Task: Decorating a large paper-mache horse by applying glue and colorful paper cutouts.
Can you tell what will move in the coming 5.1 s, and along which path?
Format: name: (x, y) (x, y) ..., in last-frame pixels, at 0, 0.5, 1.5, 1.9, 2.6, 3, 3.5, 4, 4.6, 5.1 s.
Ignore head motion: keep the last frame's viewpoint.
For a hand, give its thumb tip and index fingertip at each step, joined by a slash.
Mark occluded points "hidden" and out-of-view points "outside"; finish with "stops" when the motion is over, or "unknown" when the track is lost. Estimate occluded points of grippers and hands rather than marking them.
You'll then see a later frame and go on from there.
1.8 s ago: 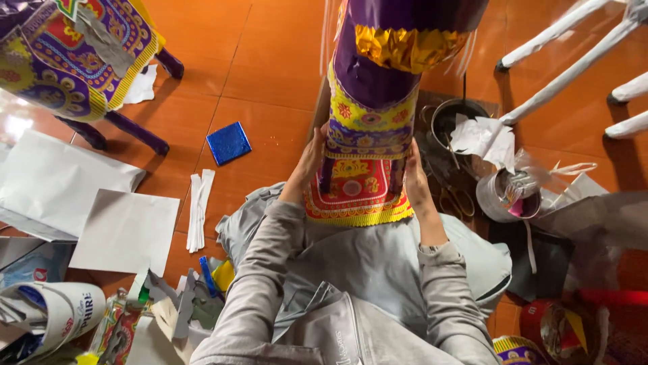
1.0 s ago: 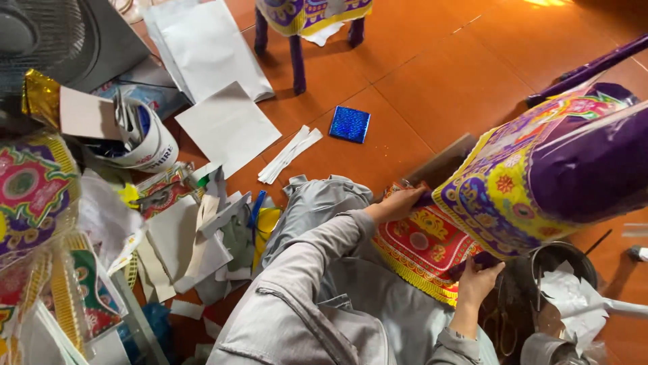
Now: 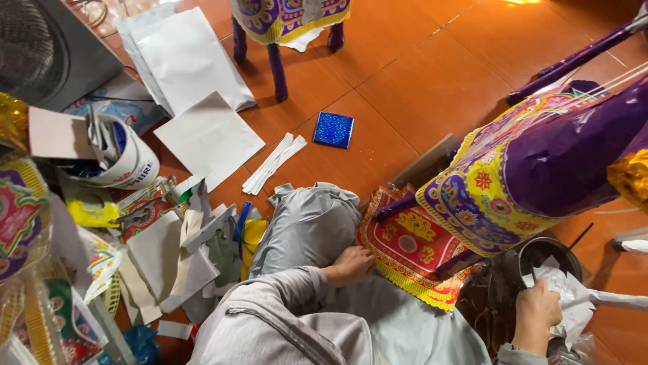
large purple paper-mache horse: (521, 177) (521, 177) (521, 177) (521, 177) (521, 177) (521, 177) (555, 173) (551, 191) (552, 194) (559, 195)
glue brush with white tip: (533, 282) (530, 277) (530, 278) (534, 276) (577, 288) (632, 288) outside outside outside outside
left hand: (375, 267)/(372, 263) (374, 266)/(371, 263) (376, 262)/(376, 258) (428, 211)/(434, 204) (522, 171)/(528, 128) (563, 148)/(562, 98) outside (634, 167)/(633, 102) (629, 174)/(630, 108) (641, 192)/(639, 117)
right hand: (533, 288)/(539, 283) (531, 294)/(529, 292) (519, 297)/(521, 291) (526, 294)/(526, 287) (539, 311)/(540, 302) (590, 325)/(584, 318) outside outside outside outside

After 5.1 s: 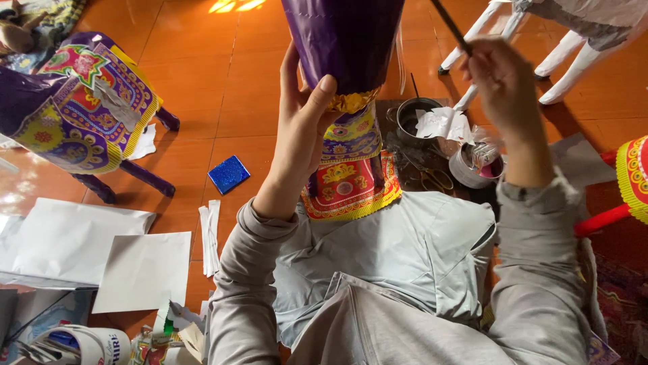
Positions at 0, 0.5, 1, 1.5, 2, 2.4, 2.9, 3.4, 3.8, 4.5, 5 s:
large purple paper-mache horse: (347, 106) (359, 106) (361, 107) (360, 105) (360, 102) (359, 100) (352, 99) (356, 105) (358, 105) (347, 120) (352, 112)
glue brush with white tip: (453, 28) hidden hidden hidden hidden hidden hidden hidden (448, 76) (449, 58) (425, 92)
left hand: (327, 81)/(299, 40) (346, 74)/(317, 34) (348, 74)/(321, 32) (346, 72)/(320, 31) (347, 76)/(314, 30) (344, 77)/(317, 33) (337, 78)/(308, 34) (341, 77)/(312, 33) (339, 78)/(310, 29) (348, 95)/(307, 38) (344, 99)/(316, 43)
right hand: (471, 62)/(463, 60) (515, 29)/(506, 29) (472, 59)/(476, 61) (485, 84)/(484, 71) (597, 39)/(570, 30) (542, 29)/(535, 27) unknown

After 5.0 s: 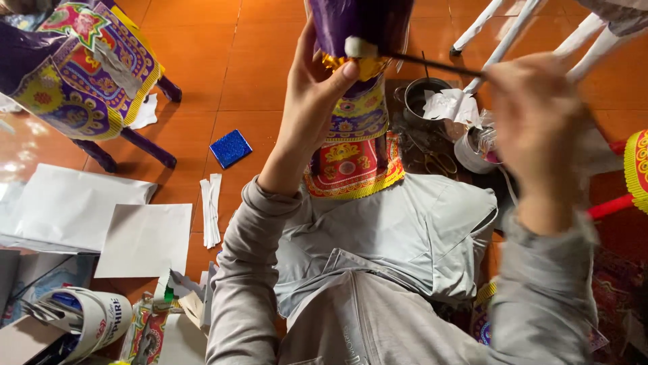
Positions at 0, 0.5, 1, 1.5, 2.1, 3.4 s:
large purple paper-mache horse: (359, 89) (368, 89) (361, 92) (360, 90) (382, 69) (346, 105)
glue brush with white tip: (440, 66) (393, 120) (371, 130) (362, 146) (467, 115) (407, 68)
left hand: (354, 68)/(326, 7) (355, 72)/(334, 16) (335, 67)/(326, 15) (272, 47)/(324, 18) (275, 34)/(320, 26) (324, 172)/(314, 152)
right hand: (507, 86)/(501, 76) (398, 121)/(393, 112) (368, 174)/(371, 161) (370, 187)/(355, 177) (471, 122)/(466, 118) (430, 107)/(423, 93)

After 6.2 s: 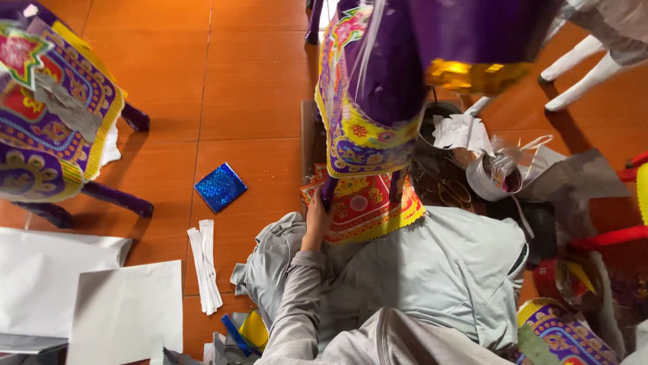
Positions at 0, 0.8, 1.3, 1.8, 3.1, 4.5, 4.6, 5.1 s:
large purple paper-mache horse: (380, 106) (347, 134) (353, 130) (343, 100) stops
glue brush with white tip: hidden (438, 112) (449, 122) hidden hidden hidden hidden hidden
blue foil strip with zigzag edges: (236, 335) (236, 335) (236, 335) (236, 335) (185, 357) (348, 275) (343, 276) (376, 248)
left hand: (335, 204)/(320, 184) (328, 211)/(314, 196) (327, 212)/(310, 189) (206, 317)/(201, 313) (195, 346)/(188, 353) (289, 303)/(291, 300) (271, 310)/(276, 306) outside/(176, 361)
right hand: (644, 34)/outside (458, 151)/(460, 140) (459, 156)/(459, 148) (429, 170)/(435, 151) (368, 250)/(363, 242) (379, 263)/(377, 259) (381, 261)/(379, 258) (383, 255)/(380, 253)

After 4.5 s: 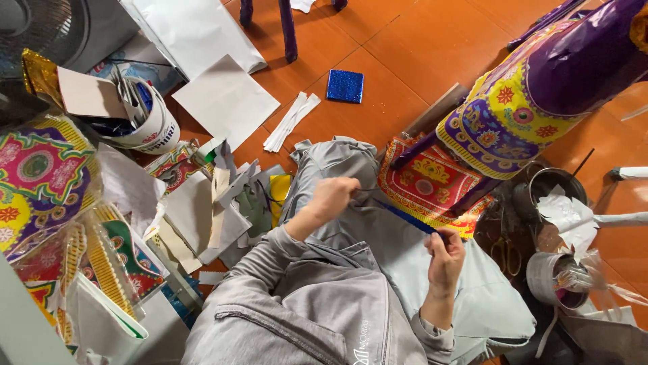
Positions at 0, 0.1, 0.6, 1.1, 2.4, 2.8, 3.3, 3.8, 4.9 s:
blue foil strip with zigzag edges: (405, 217) (402, 214) (440, 225) (423, 224) outside outside outside outside outside
left hand: (352, 191)/(355, 191) (338, 183)/(343, 184) (264, 179)/(253, 157) (404, 219)/(412, 209) outside outside outside outside (569, 7)/(585, 12)
right hand: (434, 235)/(435, 230) (436, 234)/(438, 231) (442, 232)/(442, 229) (434, 238)/(436, 228) outside outside outside outside outside

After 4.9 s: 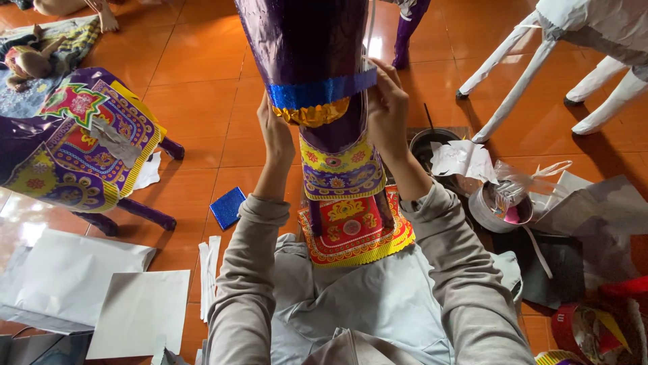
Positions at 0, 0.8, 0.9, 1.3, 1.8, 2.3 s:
glue brush with white tip: hidden hidden hidden (413, 185) (373, 184) (382, 164)
blue foil strip with zigzag edges: (322, 91) (302, 106) (300, 118) (296, 100) (296, 100) (276, 91)
left hand: (274, 90)/(287, 83) (248, 142)/(247, 136) (247, 149)/(246, 140) (272, 144)/(270, 136) (356, 124)/(374, 93) (357, 101)/(362, 85)
right hand: (364, 80)/(359, 59) (421, 161)/(429, 156) (419, 183)/(429, 176) (417, 198)/(413, 191) (384, 212)/(384, 195) (382, 204)/(385, 188)

